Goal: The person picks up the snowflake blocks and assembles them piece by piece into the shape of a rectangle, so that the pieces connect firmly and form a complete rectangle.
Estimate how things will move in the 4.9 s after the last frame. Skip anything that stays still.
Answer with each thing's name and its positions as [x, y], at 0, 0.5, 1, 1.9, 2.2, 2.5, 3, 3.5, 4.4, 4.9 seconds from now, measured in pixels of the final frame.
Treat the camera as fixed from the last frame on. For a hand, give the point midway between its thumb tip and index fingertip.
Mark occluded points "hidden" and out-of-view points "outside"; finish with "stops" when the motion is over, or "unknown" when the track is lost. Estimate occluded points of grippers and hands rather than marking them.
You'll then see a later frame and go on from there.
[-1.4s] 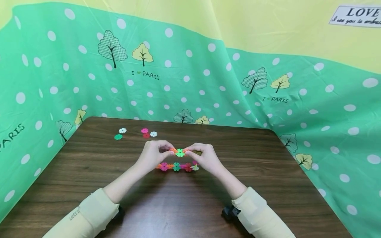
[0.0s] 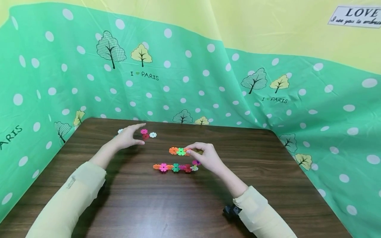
red snowflake block: [146, 137] [146, 137] [146, 141] [143, 152] [142, 152] [145, 149] [153, 145] [161, 148] [167, 152] [169, 153]
left hand: [150, 133] [151, 140] [150, 143] [148, 153] [148, 153] [151, 148] [161, 145] [168, 146] [174, 148] [176, 150]

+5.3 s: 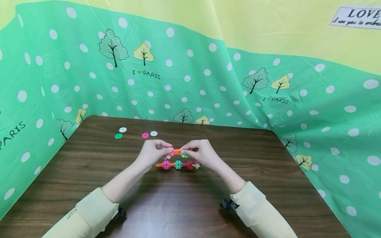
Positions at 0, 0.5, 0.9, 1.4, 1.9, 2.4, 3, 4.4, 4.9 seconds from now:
green snowflake block: [118, 136] [118, 136] [118, 136] [118, 136] [118, 136] [121, 139] [123, 145] [153, 138] [164, 146]
left hand: [178, 149] [171, 145] [158, 137] [141, 133] [130, 136] [127, 141] [129, 146] [158, 139] [168, 147]

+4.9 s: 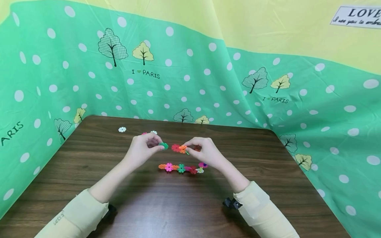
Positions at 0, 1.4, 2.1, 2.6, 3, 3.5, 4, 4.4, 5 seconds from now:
multicolored snowflake block assembly: [186, 163] [187, 164] [187, 171] [184, 172] [180, 173] [176, 178] [176, 178] [176, 174] [175, 171]
red snowflake block: [176, 148] [175, 149] [187, 144] [188, 147] [187, 151] [187, 159] [186, 160] [189, 157] [188, 153]
green snowflake block: [164, 146] [169, 146] [182, 139] [184, 142] [184, 146] [185, 154] [185, 154] [189, 151] [188, 147]
pink snowflake block: [145, 134] [145, 134] [145, 134] [145, 134] [145, 135] [145, 137] [144, 143] [143, 142] [157, 140]
left hand: [168, 147] [174, 146] [153, 134] [147, 132] [150, 136] [150, 138] [150, 144] [148, 141] [161, 139]
right hand: [190, 149] [189, 151] [198, 150] [200, 154] [197, 154] [192, 158] [193, 158] [195, 152] [194, 149]

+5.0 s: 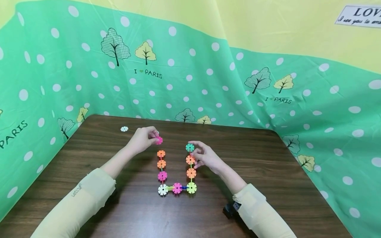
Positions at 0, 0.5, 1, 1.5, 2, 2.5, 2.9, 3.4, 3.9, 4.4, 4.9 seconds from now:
pink snowflake block: [159, 140] [172, 143] [178, 145] [180, 146] [180, 146] [180, 147] [181, 148] [181, 148] stops
left hand: [163, 139] [178, 143] [184, 146] [186, 147] [187, 147] [186, 148] [184, 146] [171, 132] [162, 132] [162, 135] [160, 139]

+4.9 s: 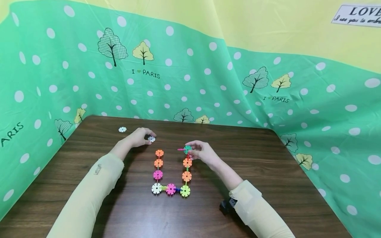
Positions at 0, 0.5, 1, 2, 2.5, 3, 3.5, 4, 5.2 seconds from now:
green snowflake block: [188, 150] [188, 151] [188, 150] [187, 148] [186, 148] [186, 150] [187, 150] [187, 150] [195, 148]
pink snowflake block: [181, 150] [182, 150] [181, 149] [180, 147] [179, 148] [180, 150] [181, 150] [182, 150] [189, 148]
white snowflake block: [152, 139] [148, 141] [152, 138] [169, 147] [172, 149] [173, 149] [174, 151] [175, 150] [182, 147]
left hand: [158, 140] [156, 142] [161, 137] [176, 145] [179, 146] [181, 146] [183, 146] [179, 144] [134, 131]

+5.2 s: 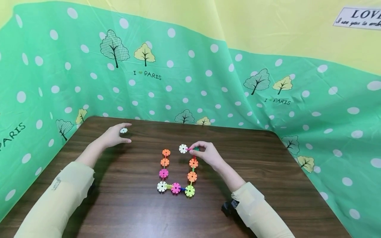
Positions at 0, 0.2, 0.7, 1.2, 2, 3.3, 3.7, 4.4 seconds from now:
white snowflake block: [123, 131] [123, 131] [123, 131] [125, 139] [126, 143] [159, 139] [167, 145] [171, 148]
left hand: [135, 132] [133, 133] [130, 135] [130, 139] [132, 144] [164, 138] [174, 145] [179, 148]

